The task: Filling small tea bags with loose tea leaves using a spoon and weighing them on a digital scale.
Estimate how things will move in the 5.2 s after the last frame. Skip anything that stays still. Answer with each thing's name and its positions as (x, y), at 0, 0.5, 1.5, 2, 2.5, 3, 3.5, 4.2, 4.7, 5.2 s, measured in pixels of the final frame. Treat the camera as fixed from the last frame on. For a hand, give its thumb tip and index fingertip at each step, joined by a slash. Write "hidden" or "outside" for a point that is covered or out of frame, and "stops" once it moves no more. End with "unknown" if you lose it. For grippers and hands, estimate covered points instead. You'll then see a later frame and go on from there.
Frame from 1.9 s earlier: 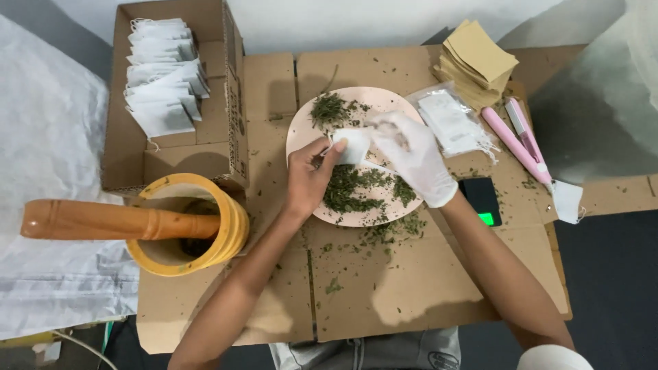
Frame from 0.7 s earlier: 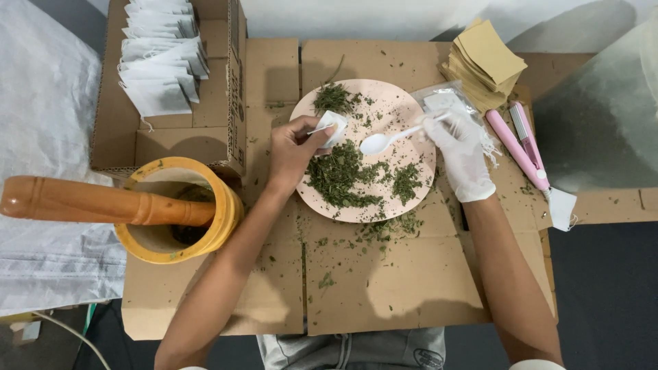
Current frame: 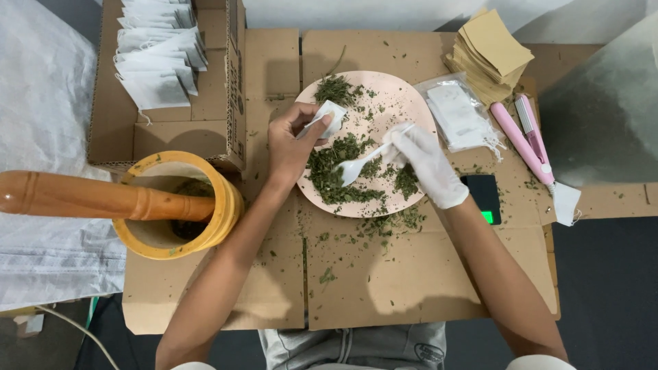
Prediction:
white drawstring tea bag: (330, 118) (358, 147) (360, 159) (359, 153) (338, 139) (325, 126) (328, 127) (354, 160) stops
white plastic spoon: (368, 157) (426, 119) (397, 158) (402, 143) (412, 119) (388, 141) (373, 153) (414, 131) (404, 141) (402, 151)
left hand: (330, 116)/(328, 115) (361, 142)/(357, 139) (360, 142)/(370, 151) (355, 133)/(365, 139) (324, 120)/(334, 125) (313, 105)/(324, 123) (312, 106)/(325, 121) (349, 137)/(359, 149) (352, 140)/(361, 151) (348, 140)/(357, 148)
right hand: (394, 133)/(383, 141) (473, 98)/(461, 105) (419, 158)/(407, 164) (443, 138)/(422, 145) (458, 109)/(441, 118) (417, 122)/(404, 129) (396, 132)/(385, 139) (453, 110)/(447, 118) (438, 119)/(425, 134) (434, 146)/(417, 151)

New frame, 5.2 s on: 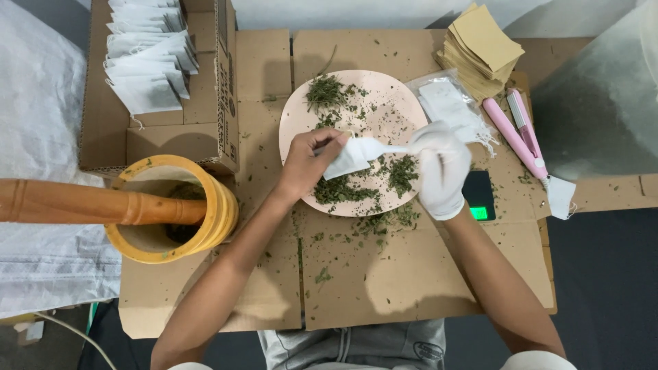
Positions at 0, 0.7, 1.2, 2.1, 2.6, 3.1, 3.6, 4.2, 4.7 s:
white drawstring tea bag: (347, 158) (313, 130) (285, 111) stops
white plastic spoon: (392, 149) (367, 134) (356, 115) (354, 106) (348, 125) (393, 97) (382, 130) (369, 145) (358, 115)
left hand: (340, 140)/(349, 146) (314, 113)/(315, 120) (278, 99)/(285, 105) (286, 96)/(286, 106) (284, 97)/(286, 105) (285, 98)/(287, 105) (283, 96)/(285, 105) stops
right hand: (425, 143)/(408, 148) (377, 140)/(388, 134) (376, 119)/(374, 120) (374, 109)/(371, 109) (365, 120)/(367, 120) (414, 100)/(409, 97) (406, 128)/(400, 125) (389, 143)/(384, 139) (376, 117)/(373, 116)

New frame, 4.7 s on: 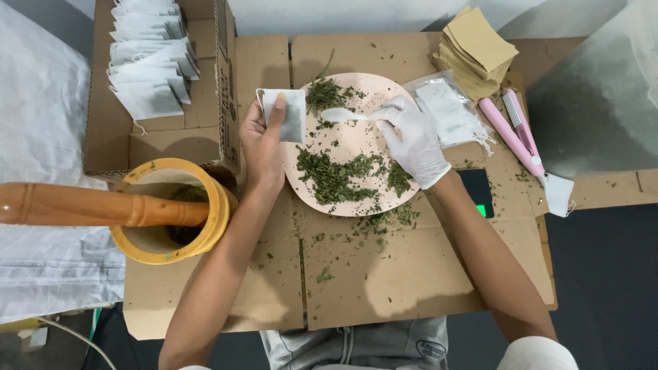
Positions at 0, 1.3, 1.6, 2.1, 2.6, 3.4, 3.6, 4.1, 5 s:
white plastic spoon: (357, 116) (343, 130) (336, 136) (337, 133) (348, 183) (402, 188) (449, 165) (398, 182) (405, 189)
left hand: (281, 99)/(281, 107) (279, 100)/(281, 107) (276, 98)/(280, 104) (279, 99)/(282, 106) (293, 103)/(292, 113) (295, 105)/(294, 112) (289, 104)/(290, 111) stops
right hand: (374, 118)/(371, 117) (363, 132)/(357, 132) (353, 134)/(348, 133) (352, 132)/(345, 133) (374, 191)/(366, 189) (430, 195)/(423, 194) (471, 180)/(464, 175) (418, 200)/(412, 195) (425, 211)/(416, 208)

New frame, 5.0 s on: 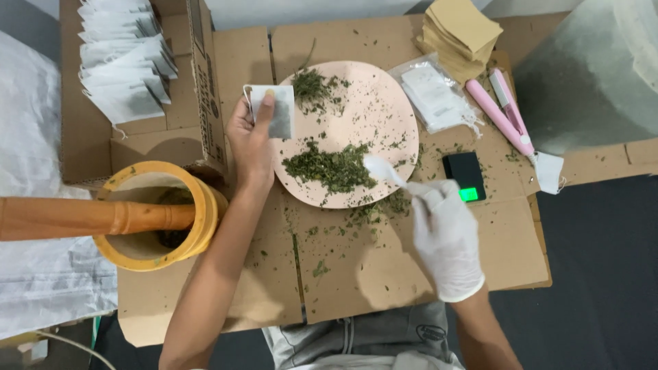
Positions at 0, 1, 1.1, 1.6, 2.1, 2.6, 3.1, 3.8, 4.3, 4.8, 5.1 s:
white plastic spoon: (395, 178) (336, 134) (324, 123) (327, 148) (333, 137) (360, 147) (393, 126) (378, 128) (407, 118) (427, 144) (427, 142)
right hand: (416, 198)/(407, 196) (363, 133)/(355, 133) (345, 117)/(342, 117) (337, 130)/(331, 135) (348, 124)/(342, 131) (378, 139)/(376, 142) (418, 133)/(413, 128) (404, 125)/(404, 123) (432, 125)/(426, 122) (446, 151)/(441, 151) (446, 151)/(439, 147)

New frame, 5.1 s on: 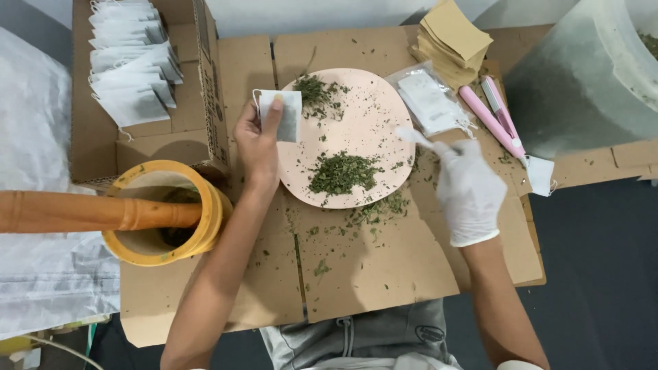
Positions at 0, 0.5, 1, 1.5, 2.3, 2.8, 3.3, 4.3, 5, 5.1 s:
white drawstring tea bag: (281, 115) (278, 115) (278, 115) (286, 119) (301, 123) (301, 123) (329, 132) (480, 152) (472, 166) (472, 166)
white plastic spoon: (425, 143) (427, 166) (393, 181) (406, 152) (369, 166) (378, 128) (375, 132) (364, 131) stops
left hand: (283, 101)/(279, 114) (277, 98)/(279, 111) (280, 98)/(278, 113) (290, 107)/(286, 117) (301, 112)/(301, 118) (303, 110)/(303, 118) (326, 123)/(329, 127) (355, 142)/(364, 143) stops
right hand: (442, 151)/(436, 148) (449, 176)/(438, 175) (416, 195)/(404, 189) (429, 164)/(419, 159) (393, 166)/(385, 164) (400, 136)/(396, 128) (374, 148)/(377, 135) (498, 153)/(502, 149) (514, 162)/(525, 156) (532, 167)/(537, 161)

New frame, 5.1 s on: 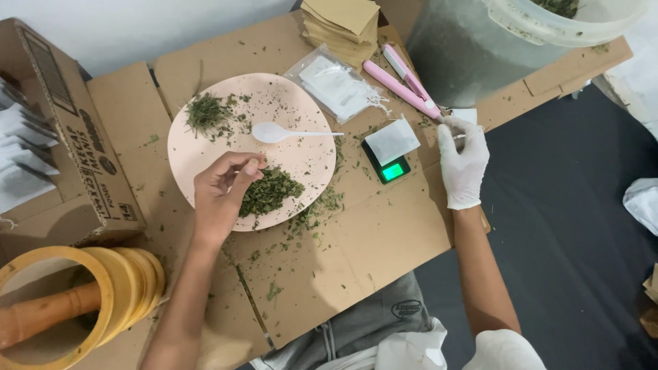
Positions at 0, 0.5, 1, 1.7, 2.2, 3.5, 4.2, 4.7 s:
white drawstring tea bag: (392, 141) (392, 141) (392, 141) (370, 110) (257, 162) (243, 159) (242, 165) (243, 171)
left hand: (252, 161)/(263, 157) (253, 162)/(262, 156) (253, 160)/(262, 155) (255, 165)/(259, 160) (243, 167)/(246, 154) (221, 158)/(224, 153) (234, 161)/(244, 159) (254, 173)/(252, 171)
right hand: (444, 127)/(448, 119) (447, 129)/(448, 127) (449, 130)/(456, 121) (374, 118)/(379, 112) (241, 151)/(237, 124) (245, 149)/(244, 152) (247, 157)/(246, 152) (233, 165)/(234, 168)

